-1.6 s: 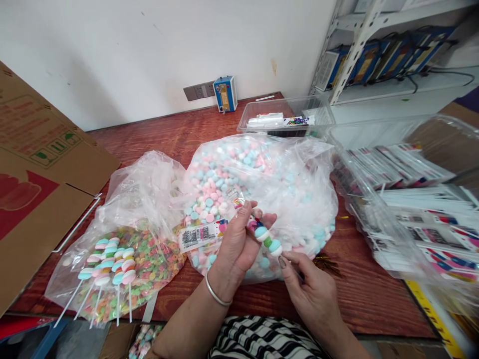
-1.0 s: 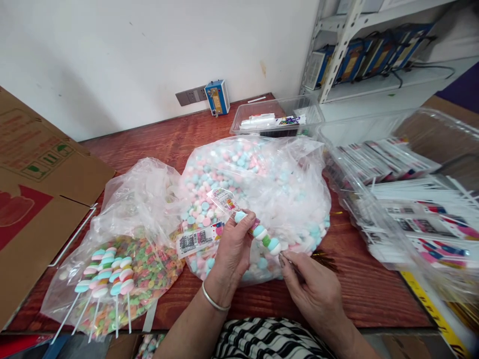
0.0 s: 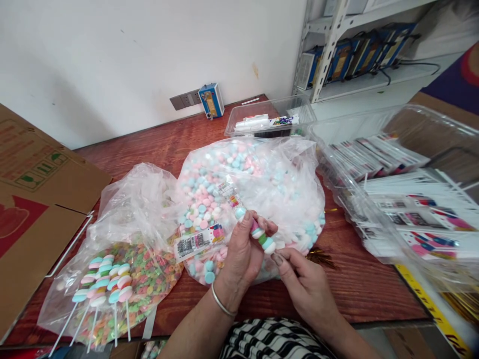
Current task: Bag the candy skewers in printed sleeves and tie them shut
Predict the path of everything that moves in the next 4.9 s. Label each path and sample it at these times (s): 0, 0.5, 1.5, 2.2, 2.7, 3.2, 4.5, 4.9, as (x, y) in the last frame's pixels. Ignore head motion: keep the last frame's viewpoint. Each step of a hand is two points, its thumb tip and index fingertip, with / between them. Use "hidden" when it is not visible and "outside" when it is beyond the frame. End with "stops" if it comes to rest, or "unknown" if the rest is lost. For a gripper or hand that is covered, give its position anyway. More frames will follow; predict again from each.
candy skewer with blue and green sweets: (256, 230) (256, 233) (257, 230) (257, 226) (252, 228) (248, 224) (255, 225) (258, 216)
printed clear sleeve: (239, 209) (238, 218) (243, 212) (245, 211) (240, 214) (241, 214) (247, 214) (252, 211)
left hand: (249, 212)/(258, 219) (236, 193)/(238, 189) (249, 205)/(259, 207) (255, 205)/(261, 217) (239, 195)/(243, 194) (244, 202)/(252, 205) (239, 197)/(253, 201) (252, 203)/(261, 202)
right hand: (278, 259)/(274, 264) (278, 260)/(274, 268) (283, 257)/(277, 268) (277, 259)/(272, 256) (275, 252)/(270, 264) (274, 255)/(268, 271) (277, 250)/(275, 266) (277, 245)/(274, 240)

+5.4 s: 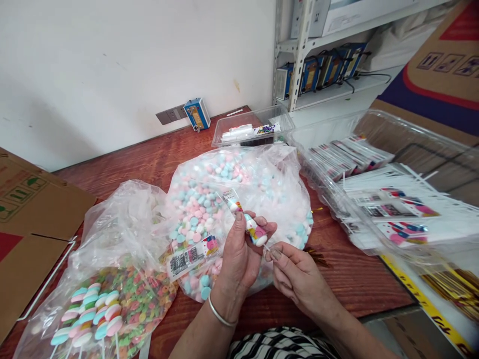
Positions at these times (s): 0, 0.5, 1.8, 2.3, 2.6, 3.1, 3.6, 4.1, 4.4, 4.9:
candy skewer with blue and green sweets: (250, 226) (244, 226) (252, 223) (262, 210) (261, 211) (261, 220) (250, 224) (247, 224) (253, 226) (256, 224)
printed clear sleeve: (243, 216) (233, 217) (246, 215) (260, 205) (261, 207) (258, 217) (247, 220) (244, 220) (249, 221) (254, 217)
left hand: (243, 212)/(252, 215) (238, 206)/(241, 203) (263, 218)/(265, 222) (271, 232)/(261, 228) (263, 235)/(264, 232) (270, 245)/(271, 245) (267, 237)/(267, 233) (266, 237)/(267, 235) (271, 241)/(273, 245) (267, 244)/(270, 240)
right hand: (272, 250)/(270, 262) (270, 251)/(268, 260) (268, 245)/(266, 257) (274, 241)/(270, 250) (268, 250)/(265, 258) (275, 243)/(273, 255) (275, 254)/(268, 258) (273, 252)/(268, 258) (277, 243)/(274, 239) (267, 242)/(268, 249)

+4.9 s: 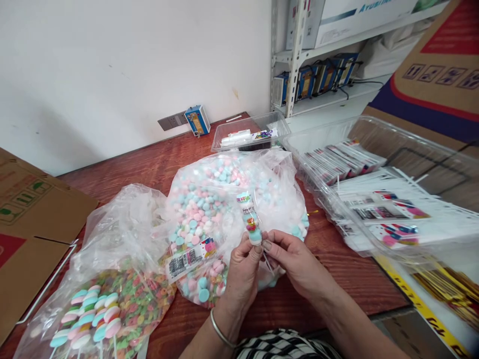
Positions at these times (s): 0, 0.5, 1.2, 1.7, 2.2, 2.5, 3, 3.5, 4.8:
candy skewer with blue and green sweets: (252, 225) (248, 226) (251, 226) (253, 239) (246, 236) (246, 236) (283, 244) (280, 237) (261, 220)
printed clear sleeve: (250, 218) (247, 222) (249, 222) (250, 231) (246, 233) (246, 234) (289, 242) (283, 234) (262, 216)
gold twist tie: hidden hidden hidden hidden hidden hidden (290, 260) (268, 251) (257, 239)
left hand: (262, 245)/(265, 241) (260, 239)/(261, 237) (266, 245)/(272, 250) (266, 259)/(266, 258) (255, 253)/(252, 244) (251, 255)/(252, 252) (259, 251)/(271, 252) (263, 251)/(267, 246) (257, 240)/(259, 244)
right hand: (262, 242)/(263, 250) (264, 261)/(264, 271) (267, 241)/(270, 254) (264, 261)/(269, 277) (318, 266)/(315, 263) (310, 256)/(310, 263) (298, 269)/(293, 273) (271, 257)/(273, 267) (261, 249)/(259, 242)

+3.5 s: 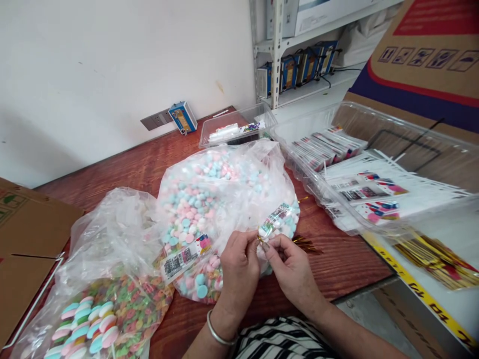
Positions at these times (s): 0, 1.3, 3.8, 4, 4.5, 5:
candy skewer with blue and green sweets: (272, 225) (252, 210) hidden hidden hidden hidden
printed clear sleeve: (275, 221) (253, 206) hidden hidden hidden hidden
gold twist tie: (261, 240) (250, 230) hidden hidden hidden hidden
printed clear sleeve: (186, 257) (186, 257) (178, 262) (166, 265) (183, 258) (198, 269)
left hand: (256, 240)/(260, 235) (249, 230)/(253, 234) outside (206, 311)/(223, 301) (191, 249)/(192, 244) (202, 254)/(204, 257)
right hand: (264, 245)/(267, 255) (254, 239)/(252, 233) (200, 239)/(202, 245) (193, 239)/(190, 245) (206, 247)/(208, 238) (223, 249)/(238, 265)

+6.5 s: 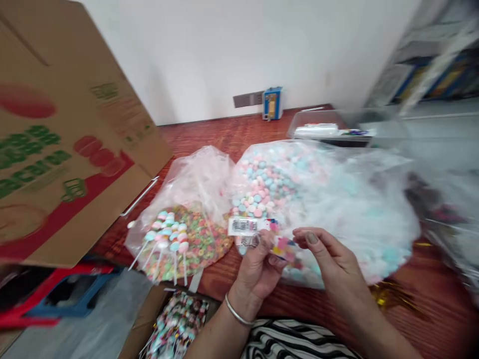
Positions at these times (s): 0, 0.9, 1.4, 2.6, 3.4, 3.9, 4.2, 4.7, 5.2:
printed clear sleeve: (269, 246) (166, 267) (226, 238) (256, 229) (282, 224) (285, 221) (288, 222) (282, 219) (292, 220)
candy skewer with pink and white sweets: (183, 238) (211, 233) (280, 247) (295, 257) (306, 250) (305, 249) (308, 246) (304, 245) (305, 239)
left hand: (269, 238)/(268, 244) (168, 257)/(170, 264) (234, 230)/(231, 234) (272, 226)/(267, 223) (291, 217)/(296, 220) (287, 217)/(300, 221) (297, 218)/(307, 227) (290, 206)/(289, 201) (297, 211)/(307, 215)
right hand: (307, 236)/(297, 238) (235, 252)/(232, 259) (324, 282)/(308, 271) (345, 296)/(336, 301) (338, 285)/(333, 298) (333, 282)/(333, 298) (332, 272)/(327, 292) (333, 280)/(325, 289) (329, 277)/(323, 276)

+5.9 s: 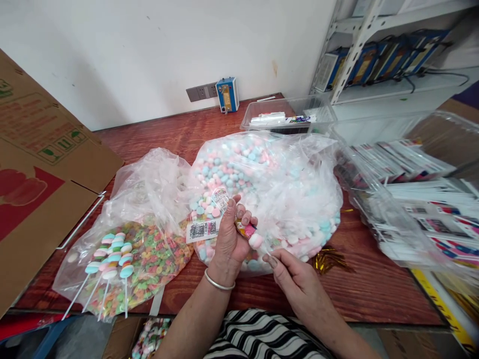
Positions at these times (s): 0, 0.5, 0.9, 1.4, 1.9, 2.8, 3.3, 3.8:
printed clear sleeve: (234, 214) (244, 211) (241, 221) (240, 216) (232, 217) (240, 217) (243, 221) (238, 217)
left hand: (233, 199)/(238, 197) (251, 209)/(261, 211) (242, 200)/(244, 200) (246, 205)/(253, 207) (230, 195)/(232, 192) (233, 199)/(247, 199) (245, 199)/(245, 201) (242, 200)/(244, 196)
right hand: (268, 260)/(269, 273) (275, 256)/(273, 248) (275, 259)/(271, 253) (271, 250)/(270, 259) (268, 258)/(269, 274) (270, 247)/(263, 266) (270, 258)/(270, 270) (269, 249)/(261, 260)

